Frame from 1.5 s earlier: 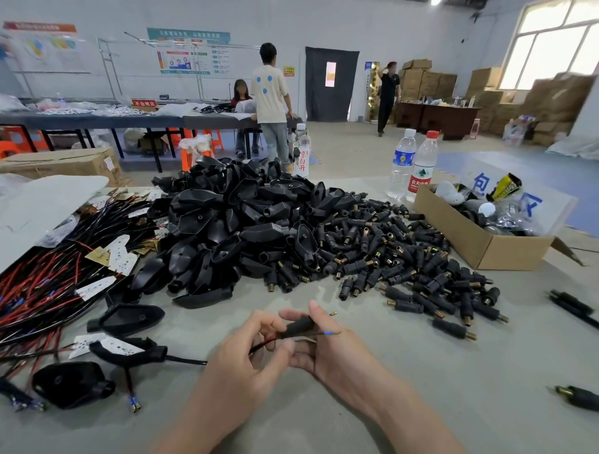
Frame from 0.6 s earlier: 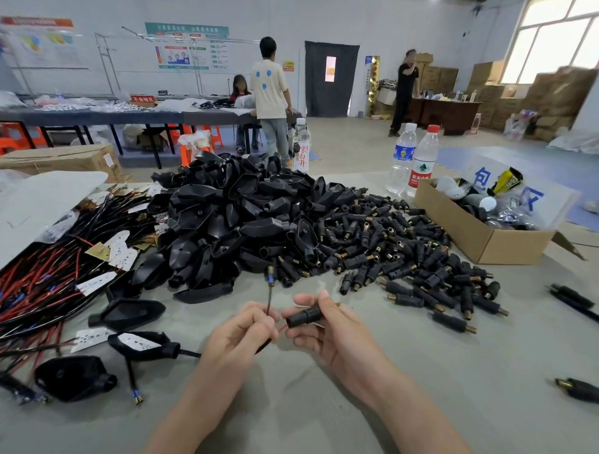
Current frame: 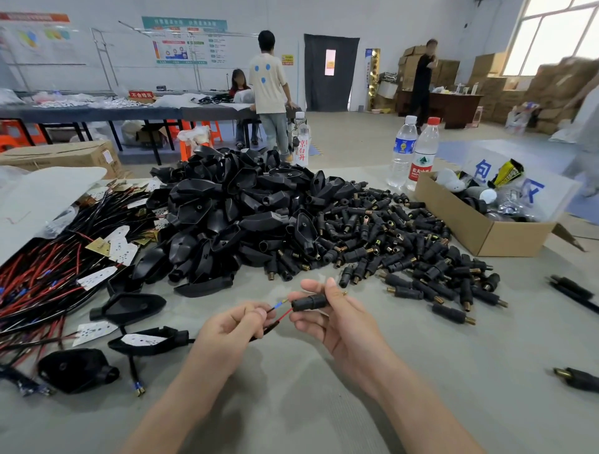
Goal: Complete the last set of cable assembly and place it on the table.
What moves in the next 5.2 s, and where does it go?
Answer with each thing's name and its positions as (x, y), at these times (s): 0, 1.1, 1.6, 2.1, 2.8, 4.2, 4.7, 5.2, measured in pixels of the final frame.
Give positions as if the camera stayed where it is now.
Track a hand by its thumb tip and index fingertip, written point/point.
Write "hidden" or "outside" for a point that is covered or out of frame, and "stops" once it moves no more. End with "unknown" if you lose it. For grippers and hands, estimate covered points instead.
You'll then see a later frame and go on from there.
black rubber stem with brass tip: (310, 302) (307, 301) (308, 303) (300, 301) (296, 302) stops
left hand: (257, 311)/(257, 343) (268, 316)/(260, 346) (268, 310)/(264, 340) (265, 302)/(267, 318) (263, 302)/(265, 306) (264, 305)/(271, 309) (270, 314)/(270, 311) (269, 309)/(272, 308)
right hand: (325, 278)/(298, 286) (328, 277)/(296, 280) (327, 278)/(294, 280) (318, 282)/(289, 282) (316, 285)/(286, 284) (307, 297)/(304, 283) (306, 297)/(298, 290) (308, 295)/(305, 290)

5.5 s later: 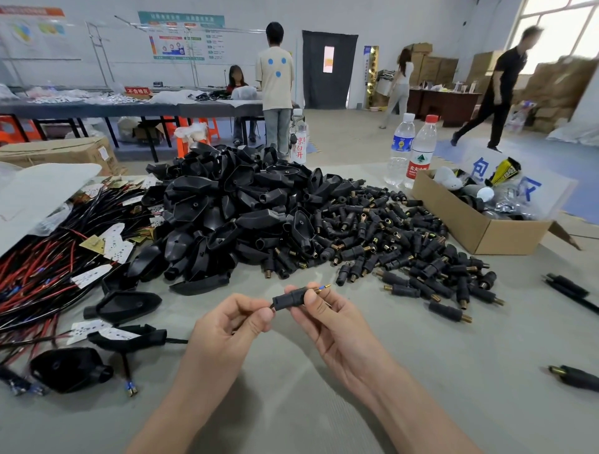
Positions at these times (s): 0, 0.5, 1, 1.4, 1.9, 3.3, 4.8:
black rubber stem with brass tip: (290, 299) (288, 302) (287, 303) (289, 299) (289, 300) (282, 308) (294, 304)
black plastic lamp housing: (127, 339) (127, 339) (127, 339) (127, 339) (127, 339) (127, 339) (153, 350)
red and black cable with LED board: (231, 335) (227, 337) (230, 338) (232, 334) (233, 333) (244, 329) (263, 320)
left hand: (269, 314)/(269, 309) (264, 314)/(266, 315) (266, 314)/(265, 315) (268, 308)/(266, 306) (268, 311)/(266, 307) (275, 325)/(276, 317) (264, 324)/(262, 318)
right hand: (306, 294)/(304, 288) (303, 300)/(301, 290) (301, 299)/(300, 290) (305, 294)/(300, 287) (305, 291)/(299, 286) (319, 279)/(303, 279) (316, 288)/(305, 284)

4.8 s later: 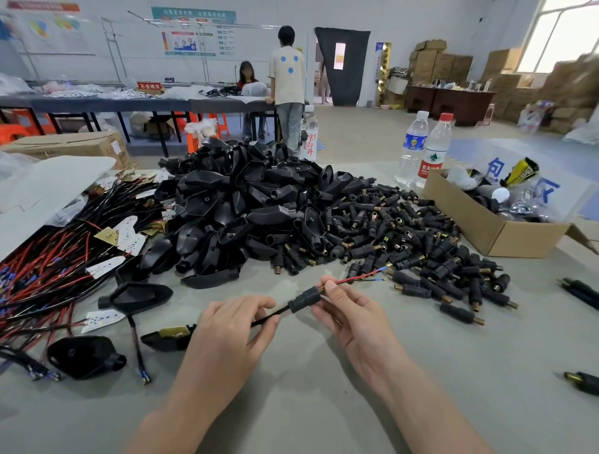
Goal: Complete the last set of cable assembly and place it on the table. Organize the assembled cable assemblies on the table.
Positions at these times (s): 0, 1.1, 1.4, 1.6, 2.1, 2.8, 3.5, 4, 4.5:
black rubber stem with brass tip: (305, 300) (293, 310) (301, 304) (298, 305) (297, 301) (294, 306) (307, 289) (302, 293) (304, 294)
black plastic lamp housing: (172, 340) (251, 328) (252, 324) (257, 323) (257, 322) (254, 324) (257, 302) stops
red and black cable with LED board: (273, 315) (330, 290) (339, 285) (338, 286) (335, 282) (331, 288) (348, 279) stops
left hand: (275, 319)/(273, 313) (273, 321)/(272, 321) (272, 324)/(267, 303) (278, 326)/(273, 305) (280, 331)/(274, 290) (280, 333)/(274, 286) (259, 299)/(252, 270) (269, 300)/(257, 268) (261, 296)/(258, 293)
right hand: (327, 285)/(316, 280) (310, 298)/(302, 293) (321, 291)/(313, 288) (318, 291)/(310, 289) (312, 299)/(306, 282) (303, 305)/(295, 289) (319, 295)/(311, 275) (313, 295)/(304, 278) (333, 277)/(317, 276)

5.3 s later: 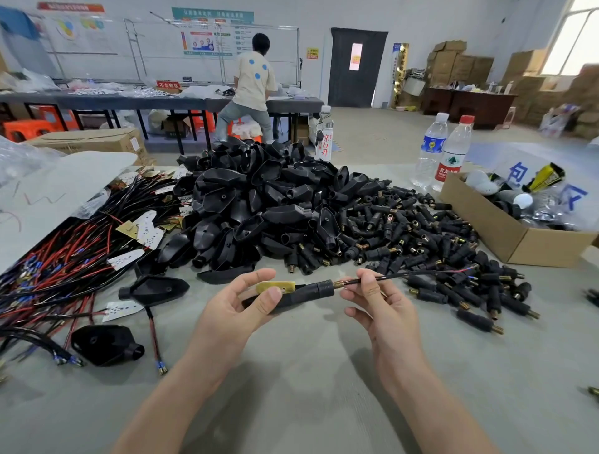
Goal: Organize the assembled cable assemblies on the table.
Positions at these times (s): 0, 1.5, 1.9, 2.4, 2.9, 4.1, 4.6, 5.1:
black rubber stem with brass tip: (320, 289) (325, 298) (307, 296) outside hidden hidden hidden hidden
black plastic lamp housing: (278, 299) (286, 315) (263, 304) outside hidden hidden hidden hidden
red and black cable with LED board: (374, 279) (379, 282) (363, 284) (71, 289) hidden hidden hidden hidden
black plastic lamp housing: (105, 344) (105, 344) (105, 344) (105, 344) (105, 344) (89, 362) (327, 295) (363, 297)
red and black cable with LED board: hidden hidden hidden hidden hidden (28, 194) (163, 252) (194, 323)
left hand: (276, 292)/(275, 273) (281, 319)/(289, 294) (257, 306)/(265, 286) outside outside (36, 176)/(44, 177) (88, 230)/(104, 222) (248, 322)/(248, 303)
right hand: (365, 274)/(353, 273) (348, 285)/(338, 284) (354, 282)/(342, 283) (138, 326)/(113, 323) (179, 320)/(156, 313) (119, 345)/(107, 333) (324, 294)/(311, 291) (368, 297)/(351, 289)

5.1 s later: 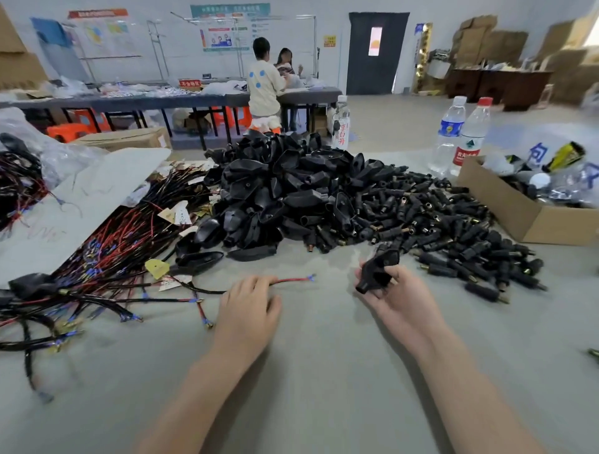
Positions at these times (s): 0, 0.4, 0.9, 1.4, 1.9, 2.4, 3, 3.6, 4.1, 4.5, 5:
black plastic lamp housing: (377, 271) (371, 265) (373, 275) (348, 272) (328, 279) (324, 280) (315, 284) (305, 294) (299, 296) (287, 291) (281, 293)
red and black cable with LED board: (229, 291) (236, 295) (240, 302) (241, 304) (242, 308) (245, 313) (249, 304) (251, 307) (255, 309) (291, 290) (337, 289)
left hand: (274, 291)/(274, 276) (282, 283)/(285, 284) (285, 272)/(299, 262) (295, 268)/(309, 270) (302, 282)/(303, 290) (309, 288)/(315, 292) (310, 288)/(311, 288) (307, 286)/(312, 287) (315, 301)/(312, 278) (302, 295)/(297, 272) (297, 292)/(291, 276)
right hand: (381, 270)/(366, 264) (379, 262)/(363, 255) (360, 274)/(354, 261) (345, 285)/(343, 260) (327, 299)/(328, 262) (323, 301)/(324, 263) (324, 299)/(324, 273) (324, 295)/(313, 279) (336, 286)/(329, 280) (370, 267)/(366, 260) (424, 269)/(422, 260)

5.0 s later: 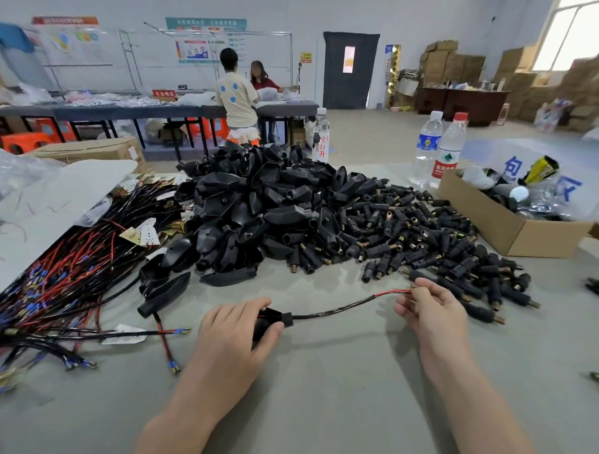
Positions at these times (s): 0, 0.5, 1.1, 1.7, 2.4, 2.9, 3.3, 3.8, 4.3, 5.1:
black plastic lamp housing: (261, 324) (258, 323) (249, 321) (252, 322) (266, 341) (268, 339) (267, 342) (256, 346) (231, 329) (212, 325)
red and black cable with LED board: (323, 314) (326, 320) (334, 323) (341, 323) (354, 338) (355, 339) (351, 339) (341, 344) (316, 334) (296, 340)
left hand: (278, 323)/(271, 303) (270, 322)/(266, 292) (260, 315)/(246, 281) (269, 331)/(260, 317) (262, 316)/(270, 317) (263, 314)/(276, 314) (257, 324)/(264, 310) (351, 347)/(342, 337) (305, 330)/(300, 340) (376, 297)/(374, 303)
right hand: (414, 289)/(412, 280) (424, 289)/(421, 277) (437, 295)/(442, 283) (306, 319)/(304, 291) (297, 341)/(290, 326) (297, 341)/(292, 325) (295, 341)/(287, 328) (406, 317)/(381, 285) (409, 321)/(382, 288) (446, 294)/(440, 283)

